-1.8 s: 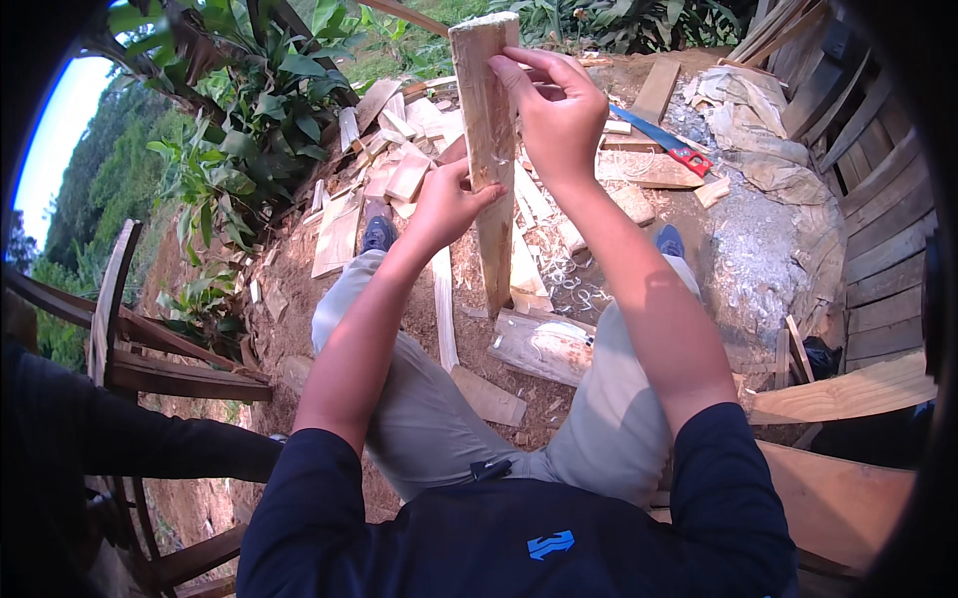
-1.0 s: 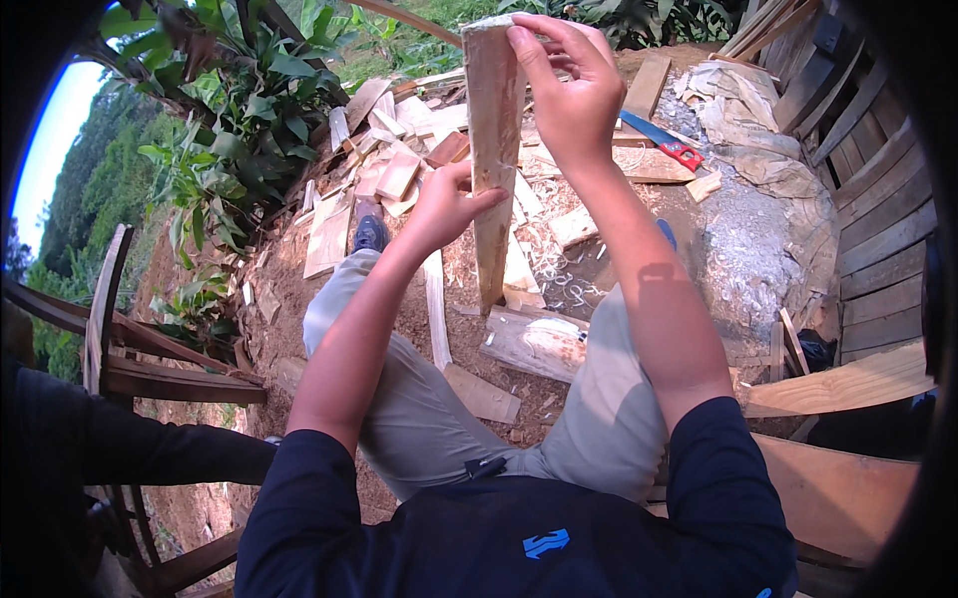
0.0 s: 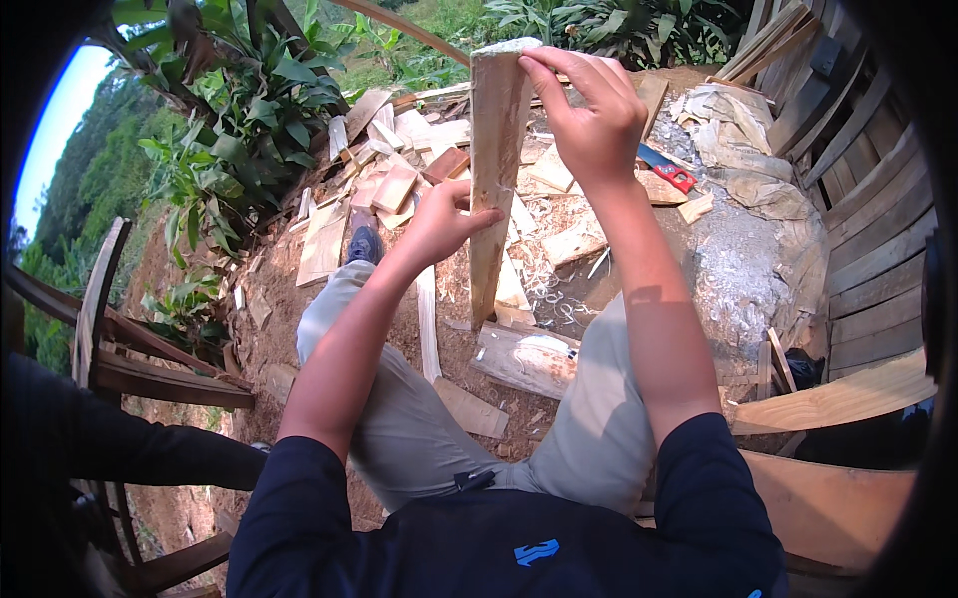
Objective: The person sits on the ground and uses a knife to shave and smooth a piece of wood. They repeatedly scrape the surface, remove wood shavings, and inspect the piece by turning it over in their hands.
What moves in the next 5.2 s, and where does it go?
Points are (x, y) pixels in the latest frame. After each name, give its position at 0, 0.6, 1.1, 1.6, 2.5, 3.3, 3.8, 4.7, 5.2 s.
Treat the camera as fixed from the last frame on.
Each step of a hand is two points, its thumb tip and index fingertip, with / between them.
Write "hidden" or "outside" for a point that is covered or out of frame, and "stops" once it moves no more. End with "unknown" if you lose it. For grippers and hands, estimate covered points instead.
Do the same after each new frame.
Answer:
long pale wooden plank: (493, 187) (498, 189) (499, 188) (499, 189) (455, 180) (501, 183) (508, 189) (483, 182) (468, 175)
left hand: (497, 217)/(495, 204) (506, 218)/(504, 204) (506, 217)/(505, 203) (503, 221)/(502, 207) (463, 196)/(454, 183) (503, 208)/(497, 191) (503, 221)/(497, 204) (483, 207)/(474, 188) (469, 200)/(458, 177)
right hand: (530, 62)/(534, 52) (545, 64)/(550, 53) (539, 65)/(544, 54) (538, 62)/(542, 50) (505, 109)/(511, 91) (552, 62)/(558, 63) (586, 90)/(578, 79) (552, 82)/(554, 83) (477, 104)/(493, 130)

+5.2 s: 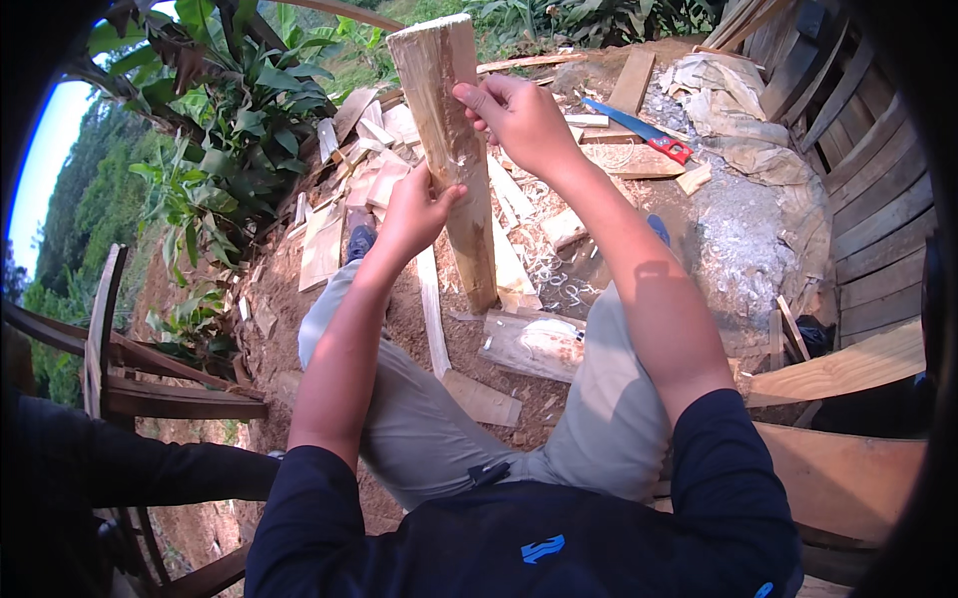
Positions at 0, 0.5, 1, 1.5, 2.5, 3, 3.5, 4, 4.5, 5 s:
left hand: (461, 190)/(448, 168) (475, 194)/(462, 176) (458, 184)/(445, 173) (452, 179)/(438, 174) (448, 177)/(430, 180) (445, 172)/(433, 173) (441, 174)/(435, 159) (456, 176)/(440, 159) (474, 187)/(463, 175) (446, 170)/(439, 169)
right hand: (457, 92)/(477, 117) (551, 29)/(533, 36) (482, 132)/(510, 133) (442, 142)/(457, 145) (445, 144)/(453, 159) (451, 121)/(455, 133) (451, 150)/(449, 133) (442, 142)/(444, 134) (484, 72)/(483, 54) (503, 186)/(510, 119)

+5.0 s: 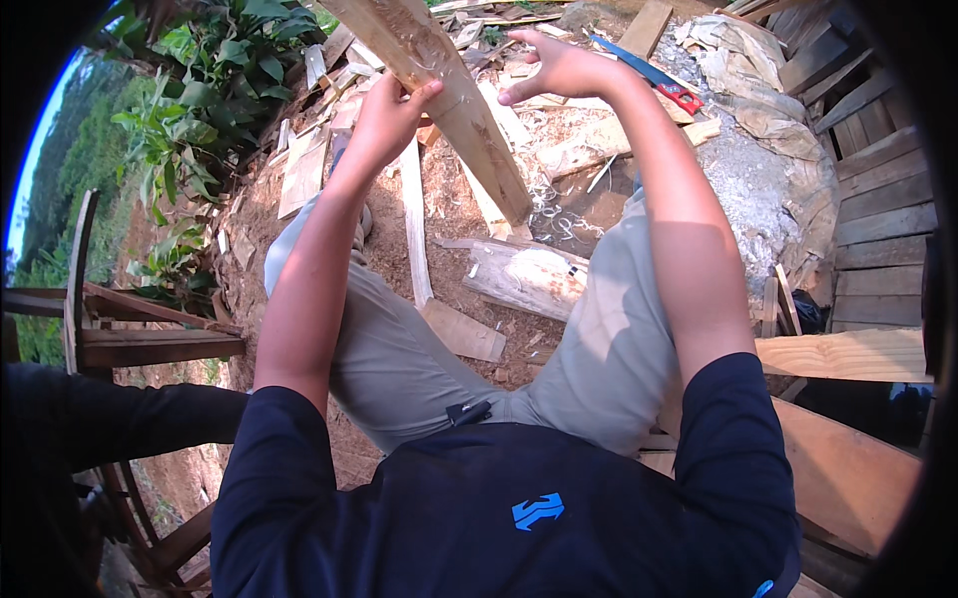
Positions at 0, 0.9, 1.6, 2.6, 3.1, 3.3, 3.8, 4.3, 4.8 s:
long pale wooden plank: (446, 93) (501, 31) (499, 25) (282, 42) (311, 45) (302, 53) (283, 78) (293, 76) (294, 78)
left hand: (439, 80)/(431, 81) (452, 103)/(418, 69) (450, 81)/(443, 59) (367, 38)/(335, 33) (328, 46)/(312, 47) (291, 50)/(283, 51) (236, 80)/(236, 77) (224, 89)/(226, 97) (212, 95)/(218, 95)
right hand: (501, 101)/(514, 36) outside outside/(607, 6) (463, 41)/(458, 53) (455, 135)/(447, 36) (469, 137)/(447, 42) (478, 115)/(456, 47) (495, 116)/(499, 52) (482, 109)/(472, 51)

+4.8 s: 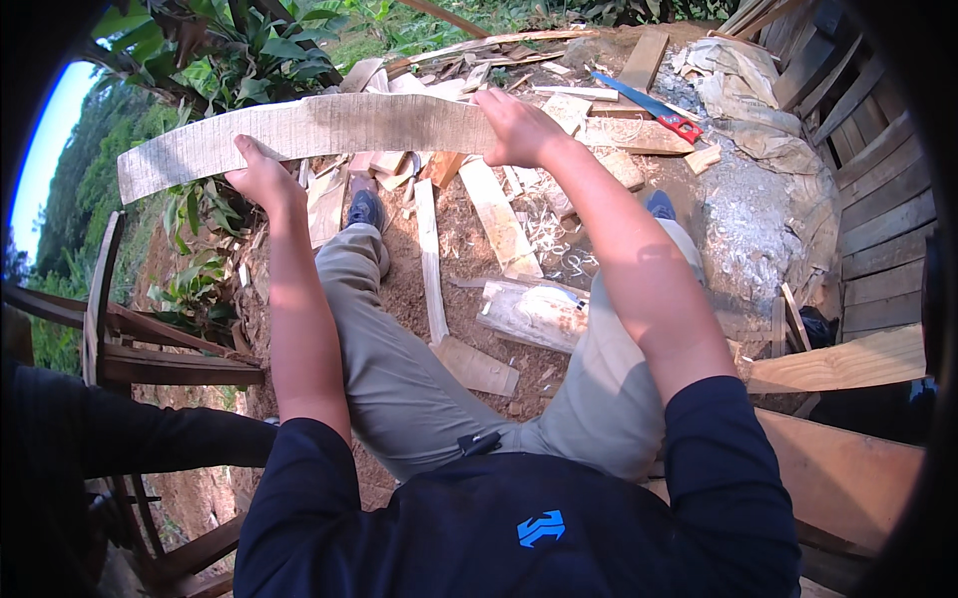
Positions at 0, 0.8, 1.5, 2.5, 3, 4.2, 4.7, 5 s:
long pale wooden plank: (314, 126) (348, 98) (351, 113) (394, 265) (365, 281) (433, 304) stops
left hand: (239, 137)/(244, 137) (429, 118)/(379, 106) (384, 112)/(372, 113) (439, 348)/(453, 339) (422, 338)/(443, 327) (441, 354)/(436, 316) (453, 349)/(437, 318) (456, 350)/(442, 320)
right hand: (488, 155)/(476, 100) (451, 170)/(446, 126) (364, 191)/(353, 165) (420, 326)/(378, 310) (432, 314)/(391, 298) (587, 421)/(444, 267) (587, 336)/(514, 228) (557, 305)/(481, 205)

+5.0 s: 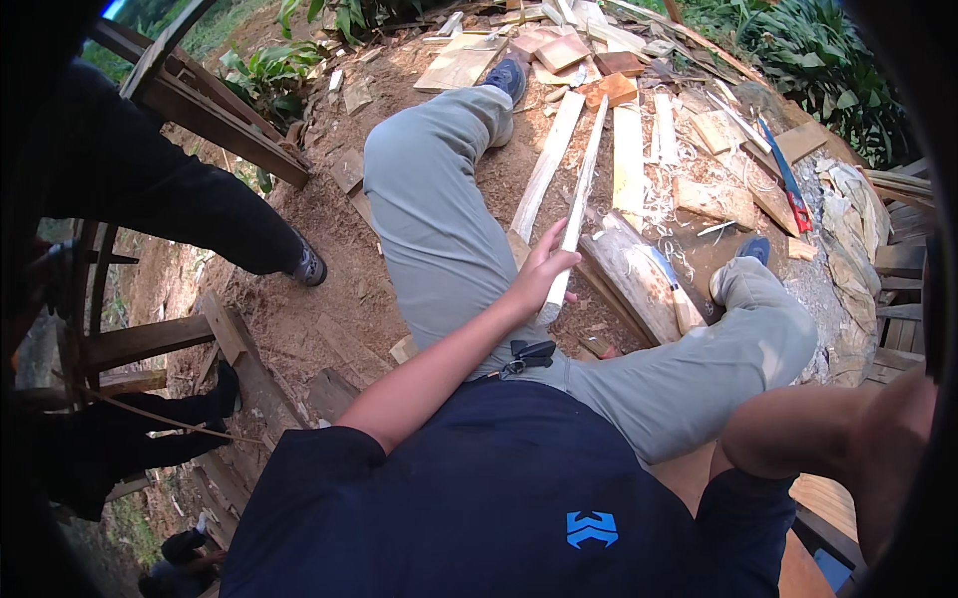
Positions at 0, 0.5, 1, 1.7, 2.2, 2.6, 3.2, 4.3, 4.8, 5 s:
long pale wooden plank: (579, 206) (587, 197) (591, 196) (599, 198) (588, 203) (593, 215) (602, 206) (591, 229) (586, 230) (583, 230)
curved knife with wooden handle: (674, 286) (674, 286) (674, 286) (674, 286) (674, 286) (674, 286) (675, 296) (639, 272) (631, 272) (620, 264)
left hand: (577, 254)/(566, 219) (597, 257)/(581, 224) (592, 264)/(579, 232) (599, 266)/(585, 231) (588, 281)/(567, 232) (590, 283)/(565, 233) (603, 290)/(566, 244) (601, 282)/(575, 259) (592, 283)/(574, 265) (586, 275)/(577, 267)
right hand: (868, 284)/(873, 204) (819, 260)/(825, 197) (821, 236)/(828, 173) (833, 238)/(850, 184) (884, 302)/(918, 250) (841, 301)/(883, 240) (670, 326)/(691, 307) (646, 275)/(651, 303) (629, 277)/(645, 294) (619, 269)/(633, 286)

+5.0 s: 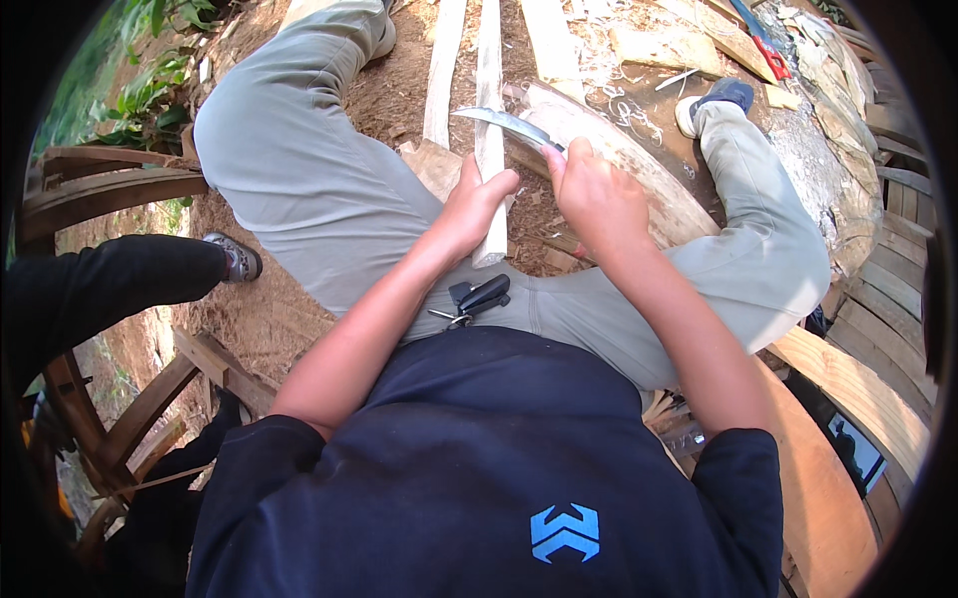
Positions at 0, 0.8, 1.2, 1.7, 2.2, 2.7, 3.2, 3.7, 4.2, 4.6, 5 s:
long pale wooden plank: (489, 120) (491, 107) (503, 98) (507, 46) (484, 29) hidden outside outside outside (384, 15) (416, 7)
curved knife with wooden handle: (551, 147) (605, 106) (567, 80) (600, 12) (602, 99) outside outside (421, 45) (408, 28) (471, 6) (496, 9)
left hand: (509, 174)/(500, 164) (518, 166)/(497, 150) (460, 149)/(463, 124) (505, 120)/(486, 41) (474, 70)/(470, 31) unknown
right hand: (550, 153)/(579, 168) (584, 110)/(586, 138) (508, 107)/(522, 102) (528, 24)/(523, 35) (598, 117)/(602, 125) (675, 10)/outside outside (437, 66)/(445, 38) (415, 54)/(421, 26) (487, 34)/(494, 5) (511, 51)/(517, 13)

